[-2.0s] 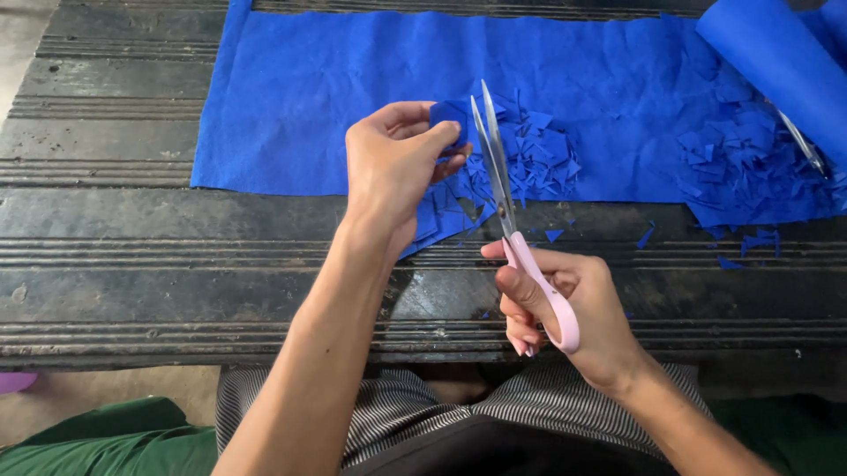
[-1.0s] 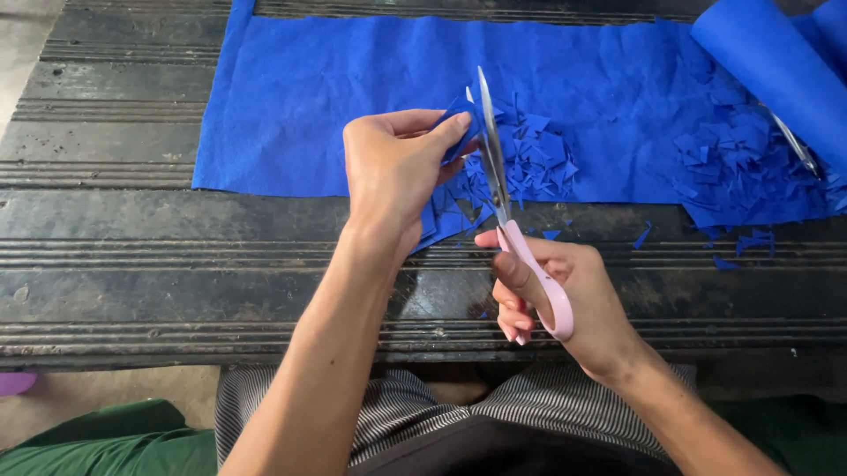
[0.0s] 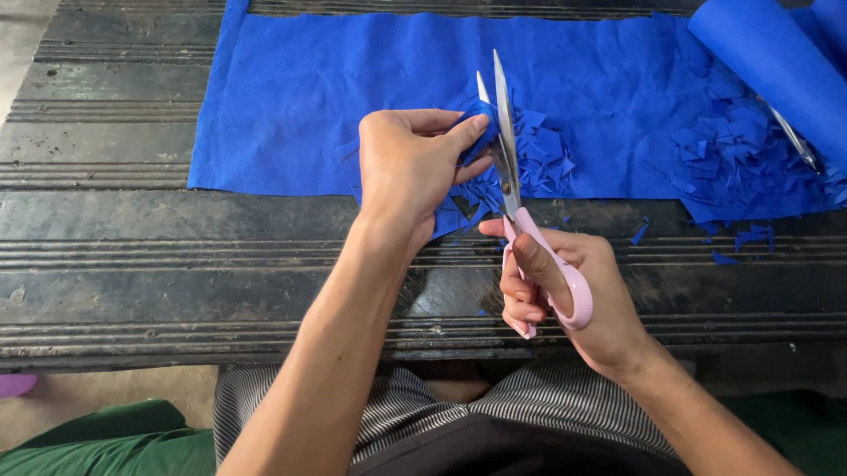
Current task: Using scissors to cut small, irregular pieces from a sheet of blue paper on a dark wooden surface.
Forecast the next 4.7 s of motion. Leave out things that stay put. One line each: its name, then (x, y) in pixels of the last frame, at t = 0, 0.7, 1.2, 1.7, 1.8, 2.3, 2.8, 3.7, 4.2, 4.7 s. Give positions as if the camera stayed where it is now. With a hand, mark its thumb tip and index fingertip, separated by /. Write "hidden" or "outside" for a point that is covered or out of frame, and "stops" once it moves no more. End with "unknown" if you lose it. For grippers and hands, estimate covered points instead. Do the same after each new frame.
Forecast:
pink-handled scissors: (511, 200) (513, 201) (513, 203) (519, 205) (526, 196) (501, 207) (496, 212) (501, 202) stops
small blue paper piece: (479, 126) (480, 123) (480, 126) (469, 134) (464, 133) (453, 112) (448, 106) (459, 114) stops
left hand: (490, 116)/(486, 123) (493, 115)/(488, 122) (493, 118)/(489, 127) (478, 131)/(471, 123) (470, 131)/(463, 122) (460, 112)/(437, 104) (461, 119)/(428, 93) (475, 124)/(453, 124) (475, 122)/(453, 123) (479, 120)/(459, 128)
right hand: (516, 240)/(477, 231) (520, 243)/(488, 248) (514, 249)/(492, 254) (506, 247)/(494, 251) (520, 233)/(497, 237) (504, 249)/(472, 244) (500, 259)/(466, 247) (500, 244)/(471, 236) (500, 245)/(470, 237) (506, 249)/(479, 251)

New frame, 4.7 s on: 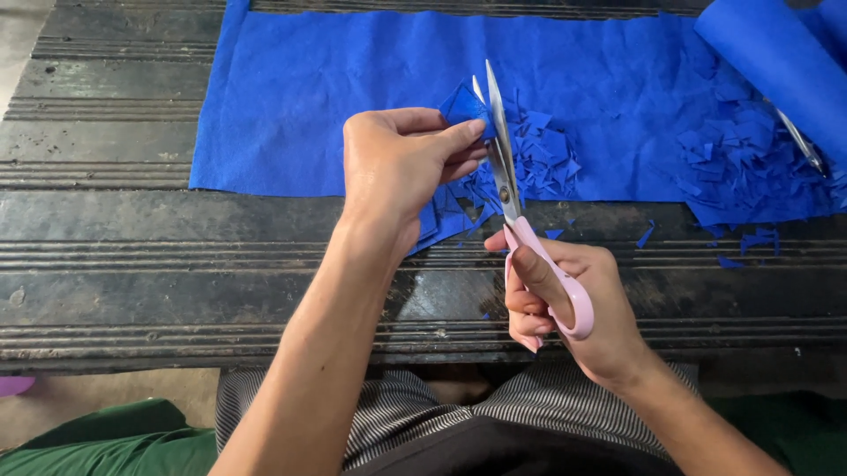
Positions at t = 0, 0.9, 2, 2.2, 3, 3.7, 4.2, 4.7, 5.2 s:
pink-handled scissors: (510, 206) (510, 211) (510, 202) (513, 200) (516, 201) (515, 201) (514, 200) (529, 196) (512, 208)
small blue paper piece: (468, 112) (466, 114) (482, 117) (483, 117) (485, 117) (483, 119) (479, 117) (470, 112) (466, 98)
left hand: (487, 122)/(467, 130) (482, 122)/(479, 130) (488, 122)/(487, 130) (491, 119)/(486, 129) (493, 121)/(488, 131) (492, 121)/(487, 131) (486, 123)/(485, 133) (473, 118)/(470, 121) (460, 116)/(456, 92)
right hand: (514, 254)/(485, 254) (508, 259)/(491, 264) (520, 246)/(472, 234) (523, 245)/(474, 233) (519, 241)/(489, 246) (514, 241)/(490, 251) (506, 242)/(491, 253) (532, 233)/(494, 232) (511, 254)/(480, 244)

